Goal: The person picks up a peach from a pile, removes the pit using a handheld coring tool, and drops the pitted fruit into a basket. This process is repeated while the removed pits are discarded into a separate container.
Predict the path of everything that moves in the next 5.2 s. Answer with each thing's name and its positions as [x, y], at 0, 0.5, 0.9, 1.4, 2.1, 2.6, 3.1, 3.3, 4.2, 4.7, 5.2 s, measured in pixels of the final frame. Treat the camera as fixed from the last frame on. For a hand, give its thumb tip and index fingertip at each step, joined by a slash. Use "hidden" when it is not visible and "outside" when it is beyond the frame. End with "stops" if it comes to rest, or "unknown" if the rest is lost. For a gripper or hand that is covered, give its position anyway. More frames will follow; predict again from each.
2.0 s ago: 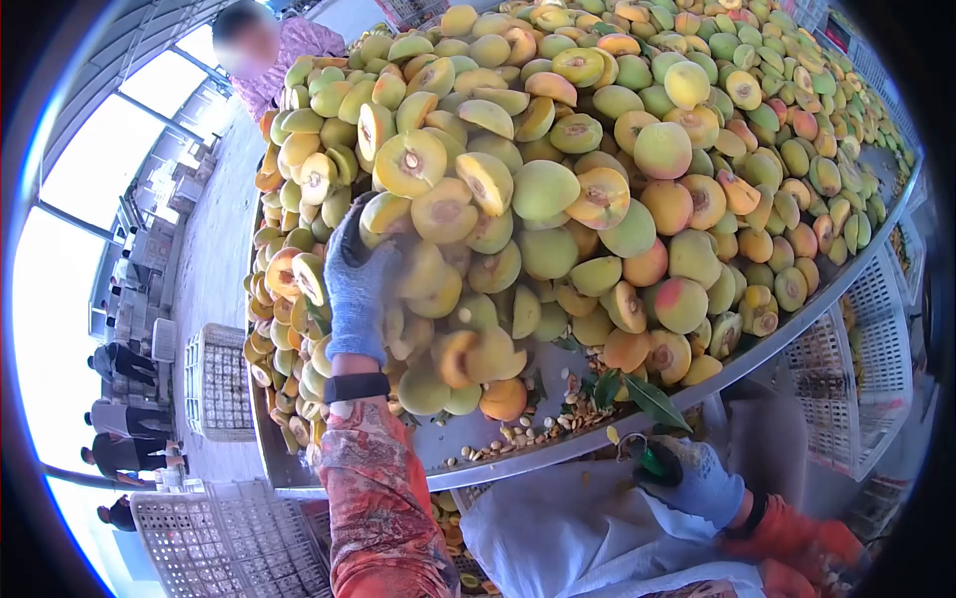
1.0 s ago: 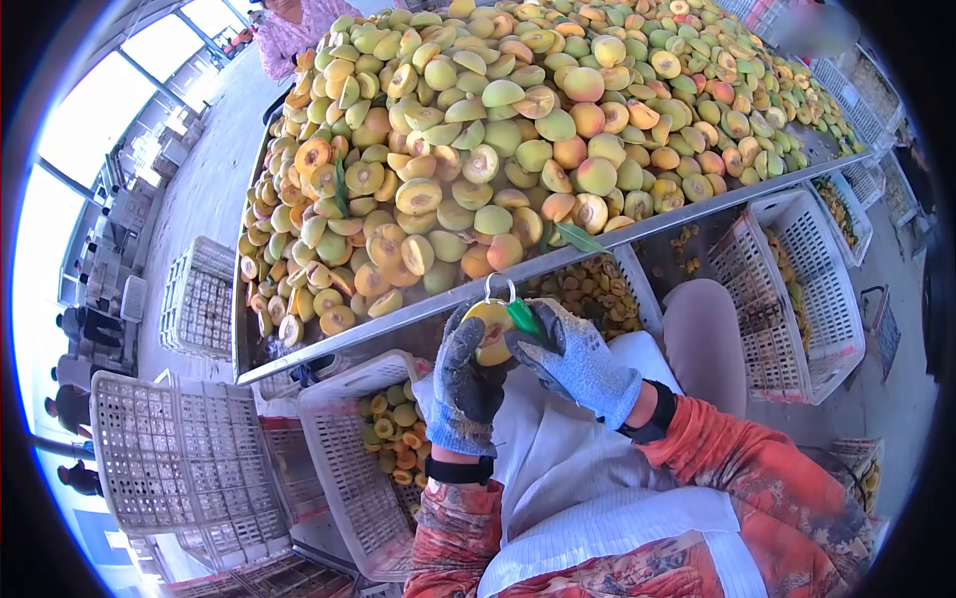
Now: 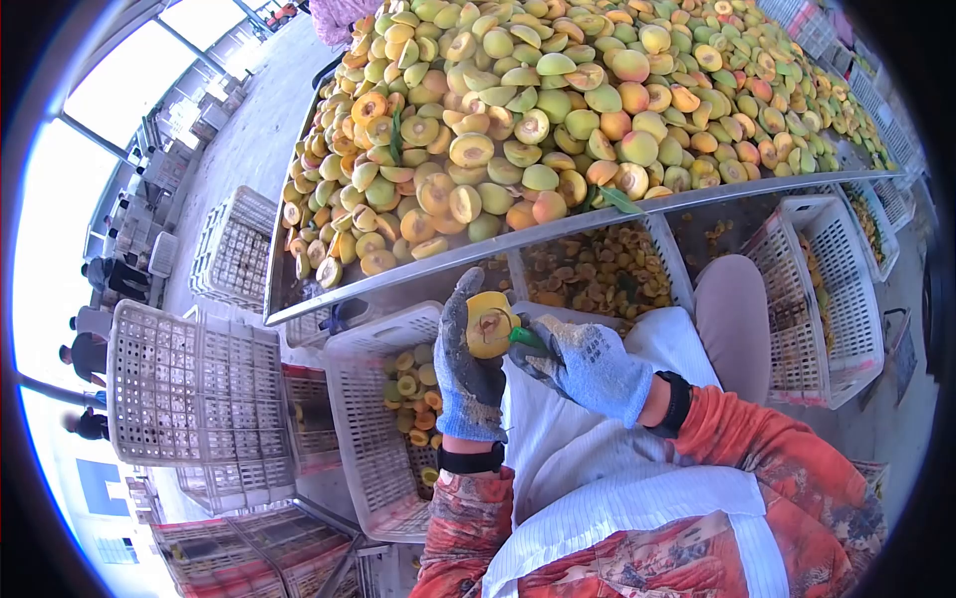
green-handled coring tool: [524, 338] [530, 350] [527, 386] [553, 375] [576, 367] [582, 369] [576, 352] [574, 356] [598, 327] [619, 305] [652, 257]
yellow-green peach half: [488, 324] [496, 345] [506, 364] [518, 358] [556, 340] [542, 323] [550, 316] [549, 317] [577, 299] [601, 266] [567, 240]
left hand: [455, 302]/[477, 281] [475, 317]/[491, 301] [481, 341]/[479, 313] [510, 344]/[498, 311] [547, 333]/[530, 312] [517, 311]/[520, 296] [535, 308]/[526, 290] [533, 305]/[534, 290] [572, 285]/[568, 272] [592, 226]/[597, 223] [556, 214]/[563, 205]
right hand: [522, 362]/[533, 335] [529, 377]/[541, 345] [523, 401]/[526, 407] [546, 395]/[540, 394] [564, 376]/[566, 401] [561, 344]/[555, 388] [570, 386]/[574, 362] [573, 389]/[570, 373] [597, 371]/[596, 351] [616, 337]/[611, 321] [646, 289]/[648, 264]

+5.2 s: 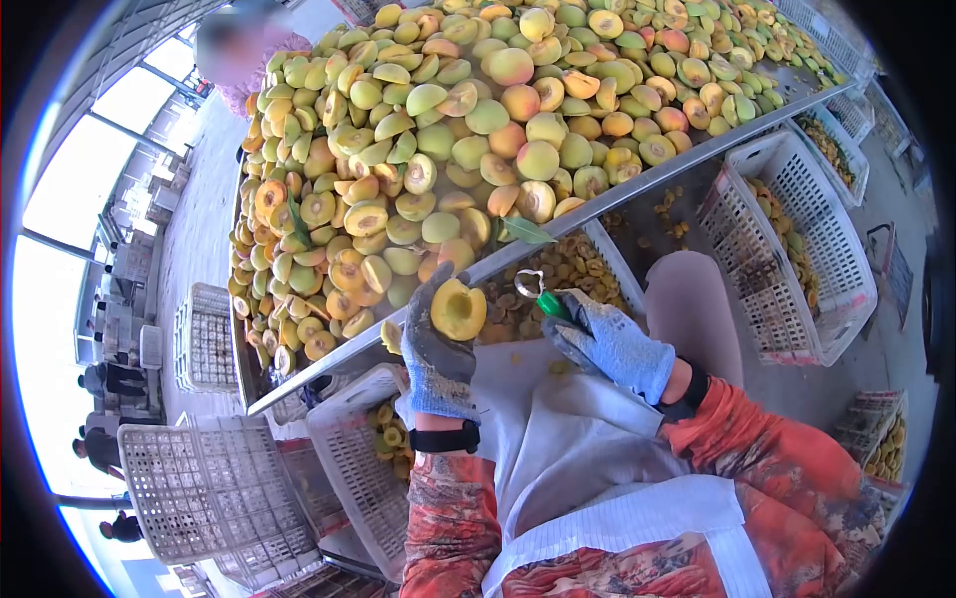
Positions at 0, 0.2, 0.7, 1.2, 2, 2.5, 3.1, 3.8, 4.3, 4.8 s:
green-handled coring tool: [551, 305] [534, 329] [493, 345] [456, 391] [548, 317] [483, 339] [445, 409] [480, 417] [486, 422] [500, 405]
yellow-green peach half: [457, 309] [467, 312] [455, 345] [426, 374] hidden hidden hidden hidden hidden hidden
yellow peach half: [376, 274] [376, 274] [376, 274] [376, 274] [381, 274] [367, 334] [404, 400] [438, 390] [453, 392] [474, 367]
left hand: [435, 290]/[448, 269] [431, 291]/[457, 271] [424, 323]/[446, 303] [386, 360]/[403, 341] [393, 280]/[362, 265] [337, 328]/[357, 298] [388, 396]/[395, 360] [417, 372]/[408, 352] [420, 375]/[421, 355] [445, 345]/[444, 330]
right hand: [548, 346]/[550, 312] [540, 352]/[542, 313] [516, 369]/[491, 339] [462, 417]/[452, 393] [550, 338]/[549, 302] [496, 363]/[492, 319] [456, 434]/[456, 395] [487, 454]/[486, 421] [495, 453]/[486, 422] [521, 456]/[487, 416]

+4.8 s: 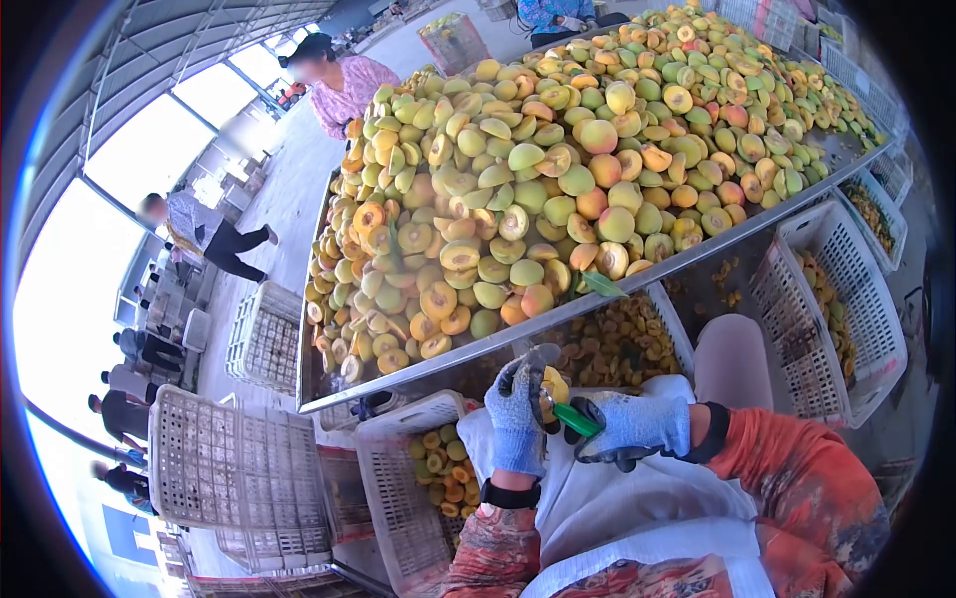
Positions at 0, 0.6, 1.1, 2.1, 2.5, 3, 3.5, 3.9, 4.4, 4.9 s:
green-handled coring tool: [572, 419] [586, 388] [594, 366] [550, 381] [585, 371] [599, 358] [601, 365] [605, 378] [524, 382] [536, 422]
yellow peach half: [551, 389] [570, 354] [591, 326] [533, 348] [534, 347] hidden hidden hidden hidden hidden
orange peach half: hidden hidden hidden hidden hidden hidden [436, 289] [404, 337] [492, 368] [496, 409]
left hand: [533, 365]/[531, 354] [552, 326]/[559, 324] [568, 308]/[569, 306] [505, 327]/[521, 312] [496, 328]/[507, 313] [410, 345]/[392, 333] [454, 302]/[426, 285] [418, 331]/[409, 317] [451, 352]/[475, 325] [488, 401]/[481, 366]
right hand: [585, 462]/[558, 429] [584, 417]/[566, 397] [597, 392]/[580, 367] [576, 398]/[561, 367] [579, 396]/[575, 366] [602, 376]/[609, 350] [604, 383]/[609, 356] [605, 396]/[606, 364] [525, 406]/[545, 382] [532, 445]/[540, 427]

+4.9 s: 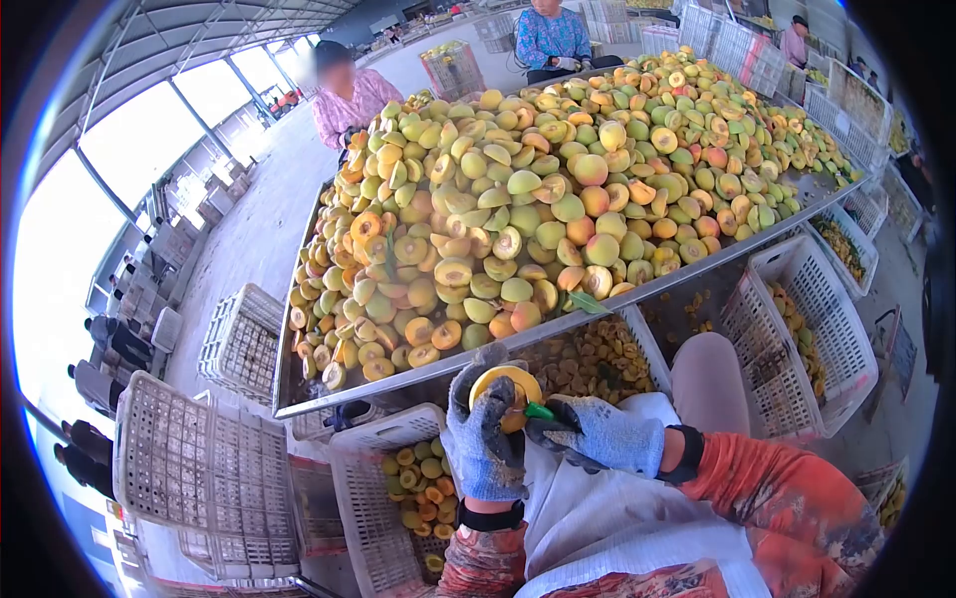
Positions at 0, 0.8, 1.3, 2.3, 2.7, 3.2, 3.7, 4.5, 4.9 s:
green-handled coring tool: [539, 413] [556, 412] [562, 413] [587, 351] [551, 381] [519, 411] [589, 354] [520, 397] [528, 432]
orange peach half: [505, 396] [537, 384] [552, 377] [564, 375] [512, 367] [503, 380] hidden hidden hidden
yellow-green peach half: hidden hidden hidden hidden hidden hidden [419, 278] [488, 387] [494, 418]
left hand: [501, 386]/[490, 358] [516, 360]/[513, 346] [533, 358]/[533, 340] [543, 340]/[557, 338] [479, 343]/[504, 329] [474, 372]/[483, 355] [426, 296]/[405, 274] [462, 374]/[479, 355] [478, 405]/[481, 386]
right hand: [537, 433]/[541, 419] [558, 441]/[558, 425] [567, 451]/[547, 432] [590, 346]/[583, 339] [557, 396]/[566, 370] [536, 422]/[531, 399] [587, 367]/[594, 350] [521, 420]/[534, 389] [524, 456]/[533, 428]

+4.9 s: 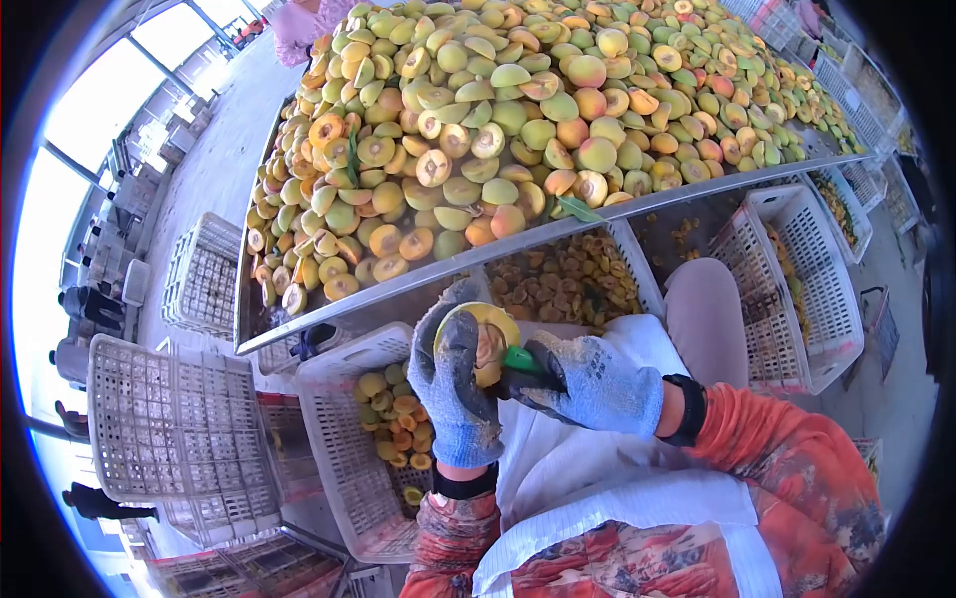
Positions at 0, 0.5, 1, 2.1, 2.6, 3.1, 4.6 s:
green-handled coring tool: [521, 360] [554, 293] [540, 329] [522, 365] [535, 343] [602, 291] [555, 290]
yellow-green peach half: [478, 342] [522, 322] [506, 307] [494, 324] [510, 304] [584, 253] [521, 247]
left hand: [459, 327]/[461, 301] [525, 327]/[503, 274] [472, 295]/[488, 278] [482, 314]/[455, 286] [486, 290]/[481, 273] [570, 228]/[566, 214] [506, 231]/[505, 215]
right hand: [517, 391]/[527, 355] [547, 318]/[549, 279] [540, 358]/[557, 330] [523, 408]/[507, 372] [535, 380]/[523, 350] [602, 334]/[589, 317] [564, 317]/[555, 283]

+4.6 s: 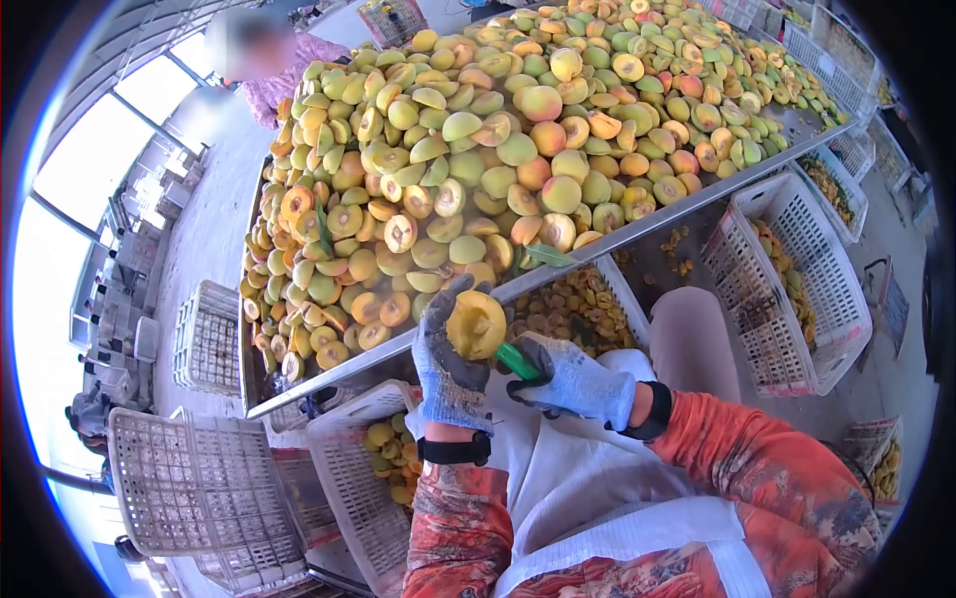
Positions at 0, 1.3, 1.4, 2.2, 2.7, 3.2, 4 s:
green-handled coring tool: [515, 360] [496, 375] [494, 389] [499, 437] [478, 448] [487, 428] [482, 418]
orange-yellow peach half: hidden [455, 364] [457, 378] [469, 419] [450, 412] [468, 396] [461, 379]
left hand: [456, 313]/[458, 292] [426, 352]/[441, 333] [426, 353]/[446, 334] [442, 398]/[444, 373] [435, 406]/[416, 382] [442, 385]/[435, 367] [429, 370]/[424, 353]
right hand: [526, 386]/[516, 352] [496, 401]/[512, 374] [495, 415]/[511, 384] [496, 468]/[499, 475] [484, 481]/[475, 449] [493, 463]/[476, 432] [479, 449]/[478, 427]

